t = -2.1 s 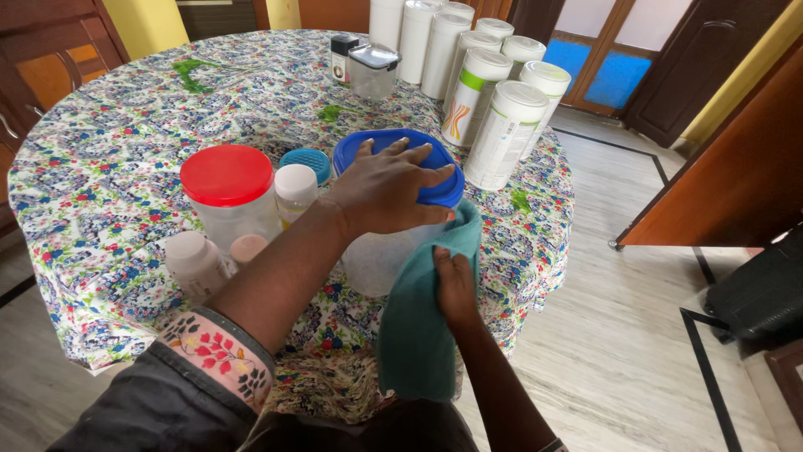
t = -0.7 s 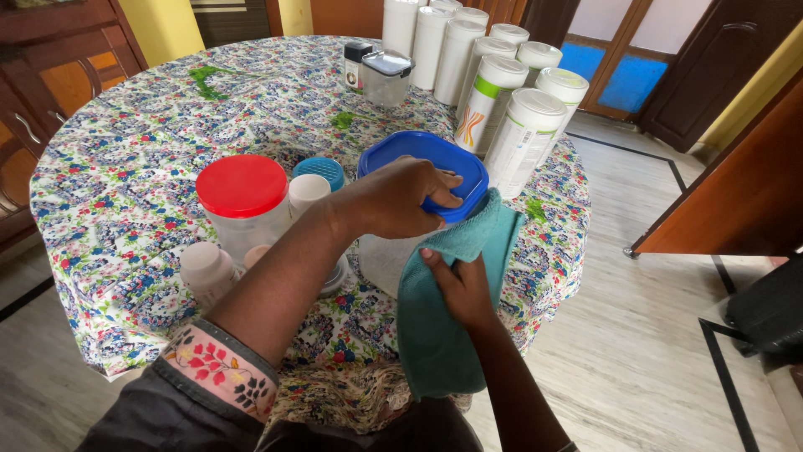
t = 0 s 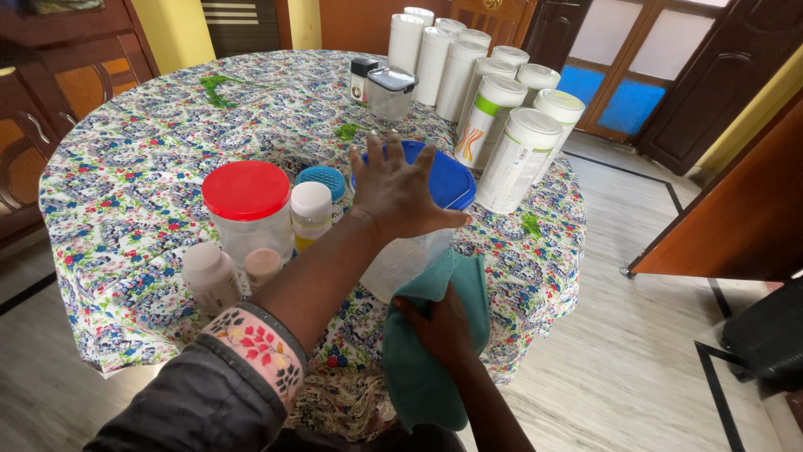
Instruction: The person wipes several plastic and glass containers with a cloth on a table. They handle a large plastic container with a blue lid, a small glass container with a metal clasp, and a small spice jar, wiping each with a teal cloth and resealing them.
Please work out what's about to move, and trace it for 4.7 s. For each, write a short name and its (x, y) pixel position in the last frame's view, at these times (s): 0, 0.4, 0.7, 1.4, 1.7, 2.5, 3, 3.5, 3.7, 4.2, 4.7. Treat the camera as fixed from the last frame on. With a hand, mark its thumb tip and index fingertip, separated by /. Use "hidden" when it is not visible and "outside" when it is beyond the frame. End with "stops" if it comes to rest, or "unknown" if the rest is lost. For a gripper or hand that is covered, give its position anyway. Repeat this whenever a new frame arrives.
teal cloth: (427, 345) (423, 331) (458, 321) (458, 347) (460, 346) (472, 297) (459, 298) (448, 316) stops
large clear plastic container: (401, 251) (402, 251) (424, 270) (434, 246) (442, 245) (403, 226) (395, 242) (396, 247) (395, 241) (407, 245) (400, 245)
blue plastic lid: (417, 178) (428, 184) (447, 195) (412, 175) (429, 164) (399, 147) (410, 170) (414, 178) stops
left hand: (461, 225)/(431, 144) (452, 240)/(445, 157) (453, 247)/(464, 155) (430, 210)/(388, 105) (446, 216)/(417, 93) (418, 204)/(390, 83) (428, 223)/(409, 115) (435, 230)/(420, 137) (422, 189)/(410, 140) (438, 267)/(352, 170) (437, 256)/(345, 178)
right hand: (400, 303)/(424, 279) (417, 281)/(438, 249) (464, 278)/(485, 236) (509, 279)/(482, 259) (509, 276)/(482, 256) (499, 233)/(515, 232) (476, 234)/(501, 234) (436, 225)/(429, 199) (427, 228)/(435, 196) (404, 229)/(404, 195) (405, 228)/(403, 203)

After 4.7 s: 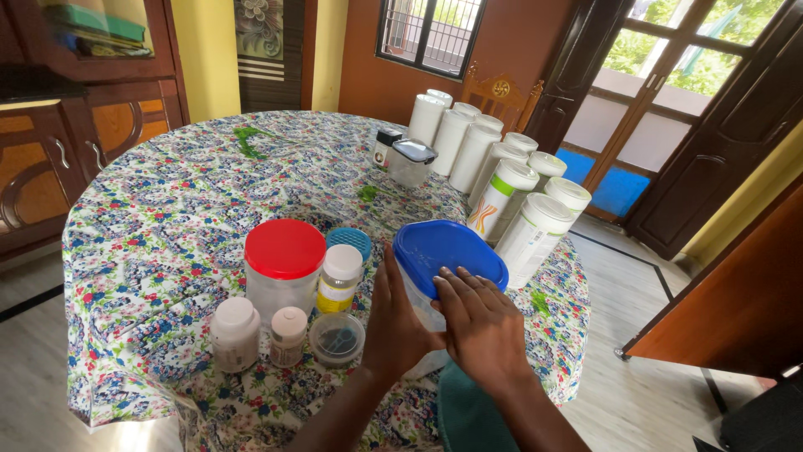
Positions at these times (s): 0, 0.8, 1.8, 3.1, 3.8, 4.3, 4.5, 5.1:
teal cloth: (469, 412) (469, 412) (469, 412) outside outside outside outside outside
large clear plastic container: (429, 316) (441, 299) (443, 323) stops
blue plastic lid: (449, 259) (476, 232) (475, 413) (393, 399) (417, 410) outside outside outside
left hand: (462, 330)/(381, 246) (460, 339)/(386, 257) (420, 381)/(434, 372) (327, 426)/(380, 420) (327, 446)/(387, 444) outside/(392, 437) outside/(383, 428) outside
right hand: (438, 301)/(440, 277) (506, 248)/(506, 241) (564, 415)/(530, 390) outside/(380, 448) outside outside/(460, 439) outside outside

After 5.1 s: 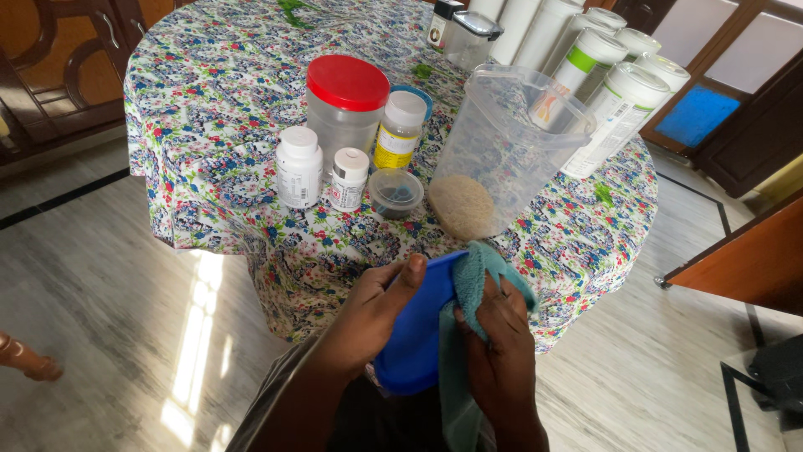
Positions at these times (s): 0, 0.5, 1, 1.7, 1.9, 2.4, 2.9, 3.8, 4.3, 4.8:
teal cloth: (474, 301) (478, 275) (428, 295) (458, 280) (480, 277) (476, 320) (427, 310) (515, 265) (569, 211) (556, 190)
blue plastic lid: (423, 320) (427, 293) (404, 248) (432, 276) (439, 283) (450, 264) (384, 270) (455, 279) (450, 201) (453, 163)
left hand: (421, 259)/(426, 292) (382, 239)/(415, 262) (325, 226)/(370, 216) (401, 247)/(438, 270) (397, 238)/(438, 262) (374, 230)/(390, 223) (352, 235)/(390, 235) (431, 235)/(460, 247) (385, 152)/(386, 143) (391, 120)/(381, 109)
right hand: (467, 318)/(465, 292) (475, 316)/(474, 276) (421, 319)/(430, 295) (466, 298)/(461, 266) (487, 302)/(488, 279) (505, 286)/(515, 273) (419, 317)/(439, 286) (531, 229)/(524, 247) (620, 147)/(637, 165) (554, 157)/(567, 143)

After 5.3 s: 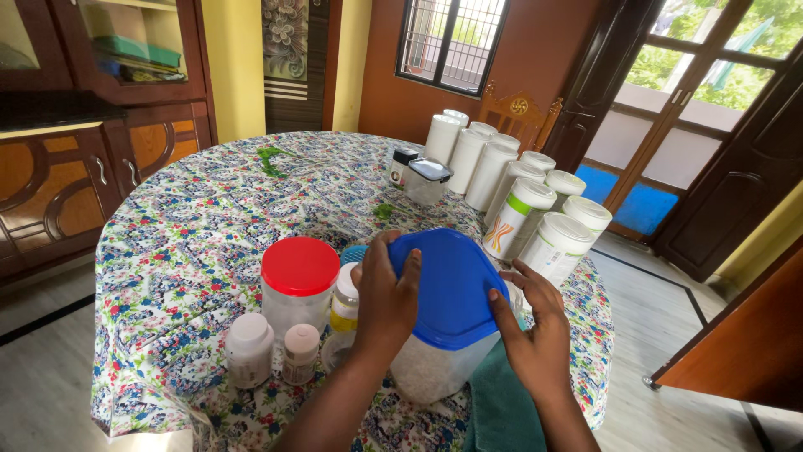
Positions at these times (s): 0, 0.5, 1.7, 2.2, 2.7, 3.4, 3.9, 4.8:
blue plastic lid: (448, 286) (467, 287) (470, 292) (471, 292) (475, 295) (476, 296) (475, 291) (464, 285)
left hand: (414, 252)/(397, 234) (443, 258)/(425, 239) (451, 274)/(427, 252) (453, 274)/(429, 256) (456, 276)/(431, 252) (458, 278)/(430, 253) (460, 275)/(431, 247) (432, 249)/(419, 259)
right hand: (492, 296)/(501, 274) (511, 293)/(510, 279) (510, 290)/(505, 303) (501, 274)/(504, 285) (478, 252)/(478, 266) (475, 256)/(481, 266) (502, 280)/(510, 291) (515, 281)/(510, 292)

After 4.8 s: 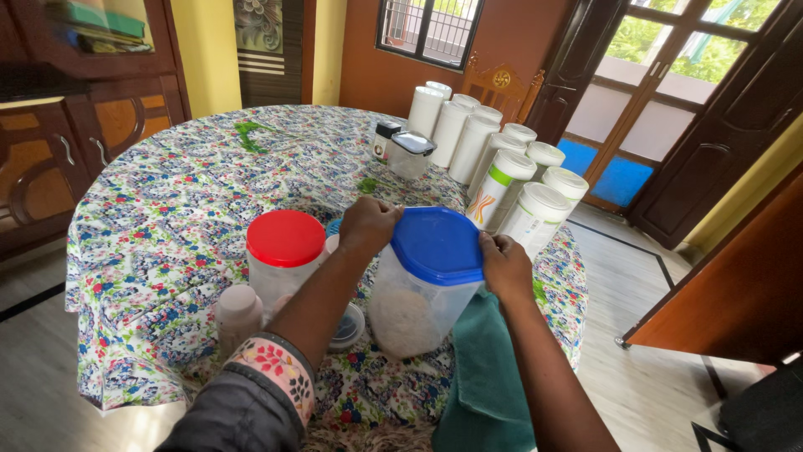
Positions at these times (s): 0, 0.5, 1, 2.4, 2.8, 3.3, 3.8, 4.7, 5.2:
large clear plastic container: (420, 298) (407, 287) (402, 284) hidden hidden hidden hidden (374, 282) (374, 282)
blue plastic lid: (439, 245) (421, 231) (419, 228) (373, 295) stops
small clear rectangular container: (409, 158) (409, 158) (409, 158) (409, 158) (409, 158) (394, 115) (400, 115) (455, 59) (495, 125)
clear lid with dark rim and clasps: (413, 143) (413, 143) (413, 143) (413, 143) (413, 143) (396, 103) (409, 101) (466, 30) (503, 103)
left hand: (404, 208)/(393, 218) (388, 215)/(373, 203) (390, 216)/(373, 200) (347, 122)/(344, 121) (342, 134)/(341, 132) (332, 139)/(330, 137) (336, 134)/(336, 132) (422, 106)/(417, 125) (472, 154)/(465, 163)
right hand: (484, 234)/(480, 246) (469, 237)/(462, 234) (463, 236)/(456, 240) (386, 133)/(395, 132) (391, 149)/(403, 135) (398, 169)/(408, 152) (407, 159)/(410, 153) (475, 129)/(477, 119) (523, 178)/(523, 165)

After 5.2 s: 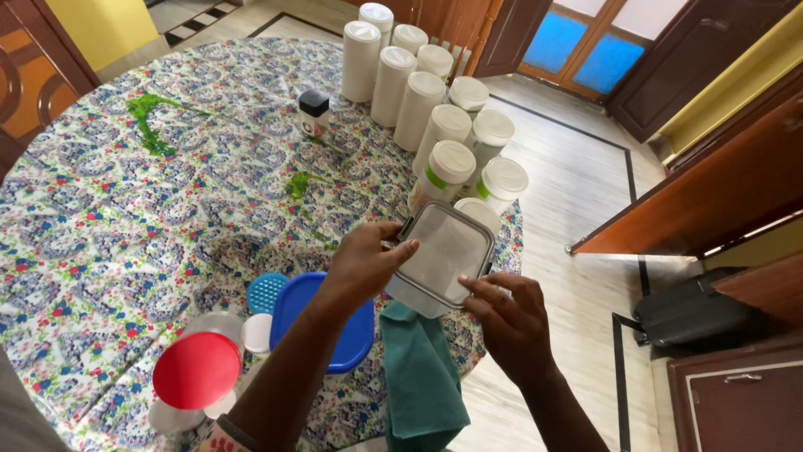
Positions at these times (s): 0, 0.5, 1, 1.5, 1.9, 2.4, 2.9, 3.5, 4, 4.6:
small clear rectangular container: (435, 266) (552, 283) (540, 341) (493, 369) (482, 367) (484, 358) (500, 356) (507, 358) (470, 307) (441, 298)
clear lid with dark rim and clasps: (444, 254) (579, 284) (557, 342) (503, 370) (489, 368) (493, 358) (511, 356) (504, 357) (485, 403) (476, 420)
left hand: (415, 245)/(410, 240) (455, 266)/(446, 252) (461, 339)/(437, 324) (439, 366)/(427, 367) (435, 362)/(416, 365) (432, 360)/(412, 365) (435, 362)/(412, 368) (423, 369)/(413, 371) (399, 412)/(407, 403) (398, 434)/(408, 419)
right hand: (470, 305)/(469, 298) (526, 297)/(520, 266) (504, 307)/(490, 314) (474, 334)/(465, 335) (472, 335)/(465, 337) (473, 334)/(467, 326) (476, 335)/(471, 328) (474, 324)/(471, 310) (454, 308)/(447, 296) (428, 300)/(422, 292)

